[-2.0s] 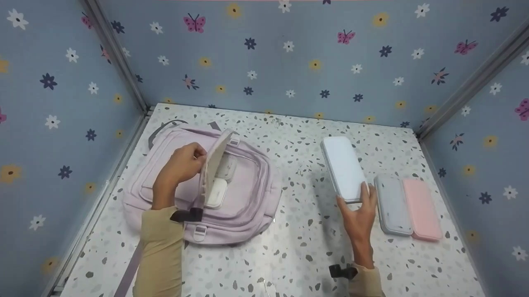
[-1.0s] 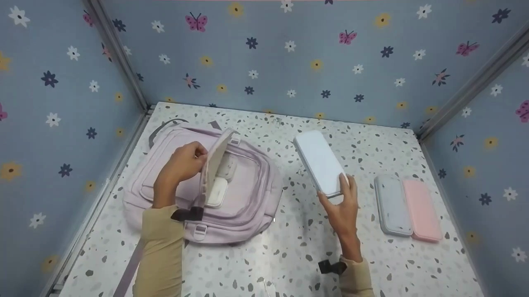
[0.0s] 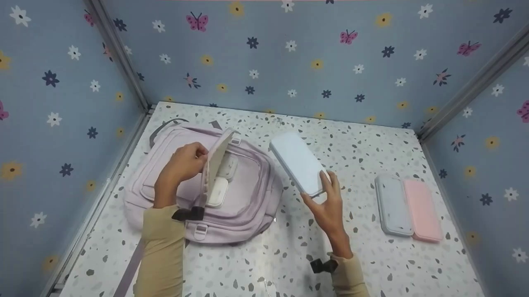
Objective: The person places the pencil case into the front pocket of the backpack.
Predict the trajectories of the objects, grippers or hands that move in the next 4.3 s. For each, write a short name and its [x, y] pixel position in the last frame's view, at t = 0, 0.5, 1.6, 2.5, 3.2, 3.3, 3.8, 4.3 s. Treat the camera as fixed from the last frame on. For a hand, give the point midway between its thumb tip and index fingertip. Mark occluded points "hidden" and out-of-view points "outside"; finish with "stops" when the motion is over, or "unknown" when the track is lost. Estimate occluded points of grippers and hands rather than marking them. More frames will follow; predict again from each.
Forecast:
plain light blue pencil case: [298, 164] [284, 167] [255, 179] [250, 175] [245, 169] [243, 169] [238, 167] [235, 164]
left hand: [201, 152] [202, 153] [203, 153] [205, 151] [210, 151] stops
right hand: [306, 179] [293, 180] [266, 190] [270, 181] [263, 173] [262, 171] [251, 168] [242, 164]

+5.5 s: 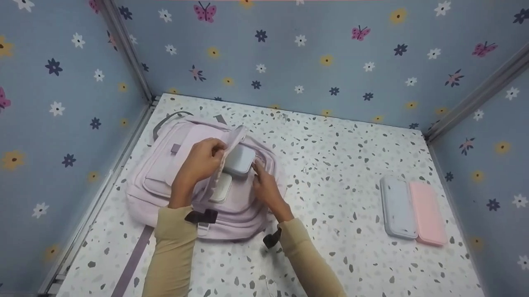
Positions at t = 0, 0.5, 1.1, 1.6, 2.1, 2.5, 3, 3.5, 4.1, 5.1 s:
right hand: [250, 163] [243, 162] [262, 162] [278, 164] [295, 163] [304, 163] [318, 168] [330, 174] [345, 182] [370, 195]

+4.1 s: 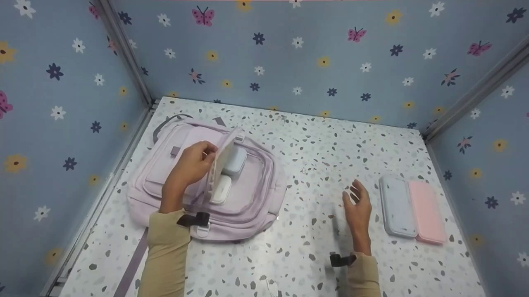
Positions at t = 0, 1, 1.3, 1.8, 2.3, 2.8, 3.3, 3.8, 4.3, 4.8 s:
right hand: [344, 182] [369, 194] [376, 198] [386, 203] [393, 207] [400, 212] [392, 215] [392, 215] [395, 214] [395, 211]

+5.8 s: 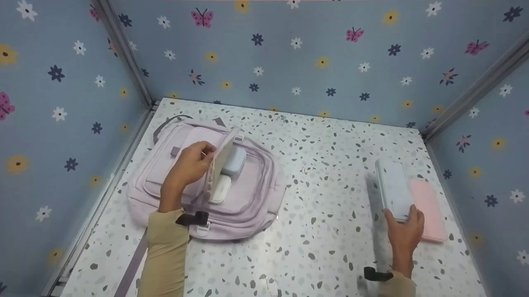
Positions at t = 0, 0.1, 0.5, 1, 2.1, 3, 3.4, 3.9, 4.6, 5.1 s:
grey-blue pencil case with small marks: [394, 191] [394, 190] [392, 189] [387, 184] [359, 174] [334, 170] [319, 173] [301, 179] [273, 188] [258, 195]
right hand: [394, 204] [393, 203] [393, 201] [390, 198] [365, 191] [343, 186] [331, 187] [313, 189] [288, 197] [274, 203]

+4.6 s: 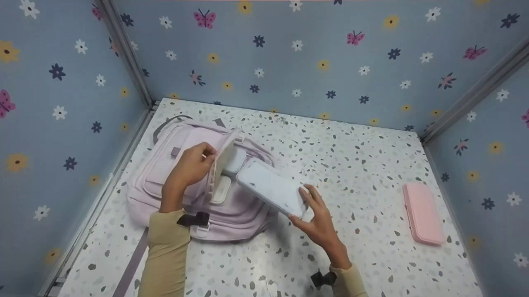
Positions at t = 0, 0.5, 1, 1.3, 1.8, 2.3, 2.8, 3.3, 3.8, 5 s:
grey-blue pencil case with small marks: [274, 189] [258, 196] [251, 201] [249, 200] [244, 198] [238, 192] [233, 187] [230, 186] stops
right hand: [289, 198] [275, 204] [268, 208] [264, 207] [257, 203] [249, 195] [235, 188] [226, 184] [227, 185] [238, 193]

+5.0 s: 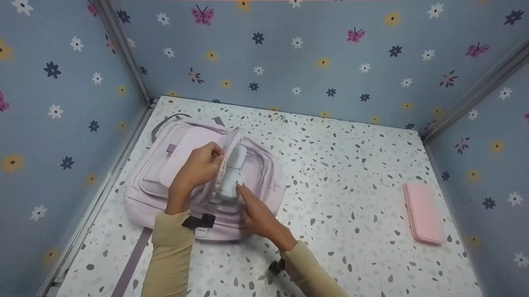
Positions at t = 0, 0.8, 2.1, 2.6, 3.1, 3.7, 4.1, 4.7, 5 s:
right hand: [237, 192] [236, 183] [284, 176] [302, 173] [318, 174] [337, 180] [348, 182] [372, 188] [383, 192]

